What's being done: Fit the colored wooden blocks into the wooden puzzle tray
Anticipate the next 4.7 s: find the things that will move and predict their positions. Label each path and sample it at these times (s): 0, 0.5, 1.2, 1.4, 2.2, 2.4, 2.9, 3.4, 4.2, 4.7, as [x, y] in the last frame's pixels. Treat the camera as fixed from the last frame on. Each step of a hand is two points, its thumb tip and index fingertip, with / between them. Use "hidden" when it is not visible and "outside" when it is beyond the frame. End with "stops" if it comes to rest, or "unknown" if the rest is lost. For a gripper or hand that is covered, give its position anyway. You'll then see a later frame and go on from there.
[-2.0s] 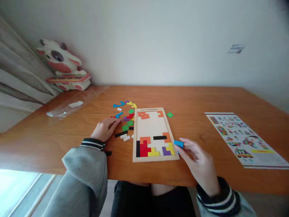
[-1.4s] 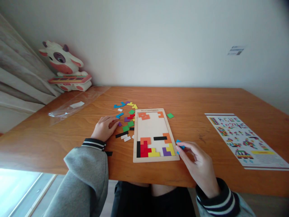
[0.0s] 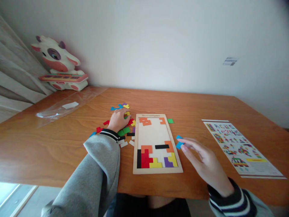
blue L-shaped block: [179, 142] [173, 117] [172, 126] [174, 125] [174, 126] [174, 127] [173, 127] [175, 132] [174, 134] [175, 130]
yellow wooden block: [127, 113] [128, 112] [161, 135] [162, 148] [161, 156] [161, 157] [162, 162] stops
left hand: [130, 115]/[130, 112] [131, 113]/[130, 112] [161, 134]/[158, 130] [163, 145]/[165, 145] [166, 164]/[166, 155] [167, 163]/[163, 153] [167, 168]/[166, 148] [159, 142]/[162, 140] [164, 150]/[166, 134] [161, 138]/[162, 130]
right hand: [182, 148]/[178, 141] [174, 117]/[171, 116] [168, 127]/[162, 126] [169, 124]/[164, 125] [168, 126]/[164, 126] [168, 126]/[164, 126] [168, 127]/[164, 127] [164, 142]/[167, 133] [165, 150]/[166, 135] [167, 130]/[167, 131]

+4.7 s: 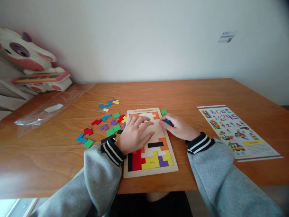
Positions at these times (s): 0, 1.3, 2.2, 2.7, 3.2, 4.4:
blue L-shaped block: [168, 122] [167, 117] [167, 115] [168, 115] [166, 114] [148, 155]
left hand: [153, 132]/[153, 124] [122, 123]/[123, 121] [125, 125]/[127, 124] [124, 124]/[125, 121] [125, 125]/[124, 121] [125, 127]/[126, 125]
right hand: [160, 123]/[160, 123] [162, 119]/[161, 116] [164, 118]/[161, 114] [164, 118]/[161, 114] [165, 115]/[165, 105] [150, 150]/[147, 150]

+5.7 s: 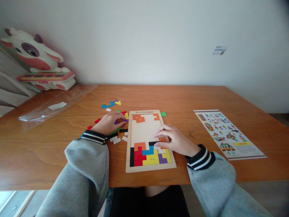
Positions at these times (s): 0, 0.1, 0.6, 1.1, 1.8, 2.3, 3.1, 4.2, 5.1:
blue L-shaped block: [149, 151] [149, 151] [149, 151] [148, 152] [145, 150] [173, 128] [178, 133] stops
purple wooden block: [116, 122] [116, 122] [116, 122] [116, 122] [116, 122] [116, 122] [116, 122] [114, 122] [162, 154]
left hand: [126, 122]/[126, 121] [126, 122]/[126, 121] [124, 122]/[126, 121] [125, 121]/[126, 123] [125, 122]/[126, 123] [140, 145]/[142, 132] [116, 124]/[117, 120] [111, 126]/[115, 122] [162, 155]/[163, 153]
right hand: [155, 145]/[154, 139] [154, 148]/[153, 141] [154, 145]/[155, 143] [145, 160]/[146, 152] [145, 153]/[148, 150] [169, 127]/[168, 126] [174, 133]/[172, 132] stops

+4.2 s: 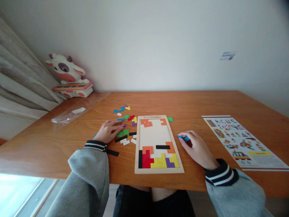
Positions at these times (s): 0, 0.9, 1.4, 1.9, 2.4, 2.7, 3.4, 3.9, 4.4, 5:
blue L-shaped block: [184, 138] [185, 138] [184, 138] [183, 137] [170, 126] [168, 119] [176, 118] [175, 118] [176, 118] [174, 120]
purple wooden block: [125, 125] [169, 156] [168, 153] [168, 155] stops
red wooden block: [131, 118] [131, 118] [131, 118] [131, 118] [131, 118] [131, 118] [130, 121] [131, 120] [158, 155] [160, 152]
left hand: [122, 128]/[125, 126] [168, 158]/[170, 156] [168, 166]/[172, 157] [161, 158]/[166, 150] [134, 122]/[136, 119] [124, 118]/[125, 115] [131, 122]/[132, 119] [133, 122]/[129, 114] [160, 158]/[163, 153] [160, 162]/[164, 157]
right hand: [181, 138]/[179, 137] [181, 138]/[179, 137] [181, 138]/[179, 137] [182, 138]/[179, 136] [169, 127]/[171, 126] [169, 119]/[168, 118] [177, 118]/[176, 117] [178, 118]/[176, 116] [177, 118]/[176, 116] [175, 120]/[173, 119]

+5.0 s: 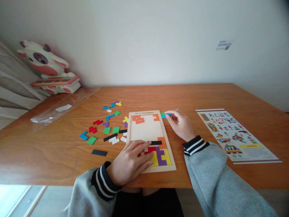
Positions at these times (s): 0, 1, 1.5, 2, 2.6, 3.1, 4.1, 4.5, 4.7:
blue L-shaped block: [166, 115] [158, 136] [156, 139] [157, 137] [159, 125] stops
orange U-shaped block: [139, 147] [139, 147] [139, 147] [138, 149] [111, 129] [111, 132] stops
red wooden block: [93, 130] [93, 130] [93, 130] [93, 130] [93, 130] [92, 131] [123, 135] [145, 142] [143, 142]
left hand: [150, 161]/[154, 155] [139, 152]/[145, 148] [144, 152]/[146, 145] [145, 151]/[146, 144] [116, 127]/[116, 127] [96, 127]/[94, 123] [121, 136]/[120, 129] [145, 139]/[147, 139] [143, 141]/[145, 139]
right hand: [167, 115]/[165, 114] [160, 136]/[158, 134] [158, 139]/[155, 139] [158, 136]/[156, 134] [162, 125]/[160, 123] stops

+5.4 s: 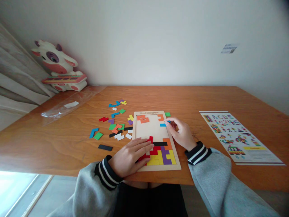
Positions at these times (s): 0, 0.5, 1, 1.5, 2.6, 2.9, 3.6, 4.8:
red wooden block: [149, 140] [150, 141] [149, 141] [150, 142] [152, 150] stops
red wooden block: [104, 119] [104, 119] [104, 119] [104, 119] [104, 119] [104, 119] [106, 120] [143, 145]
left hand: [149, 158]/[156, 146] [147, 157]/[154, 146] [146, 157]/[152, 148] [146, 158]/[152, 148] [148, 166]/[153, 156] [148, 184]/[153, 156] [108, 122]/[106, 119] [145, 145]/[147, 139]

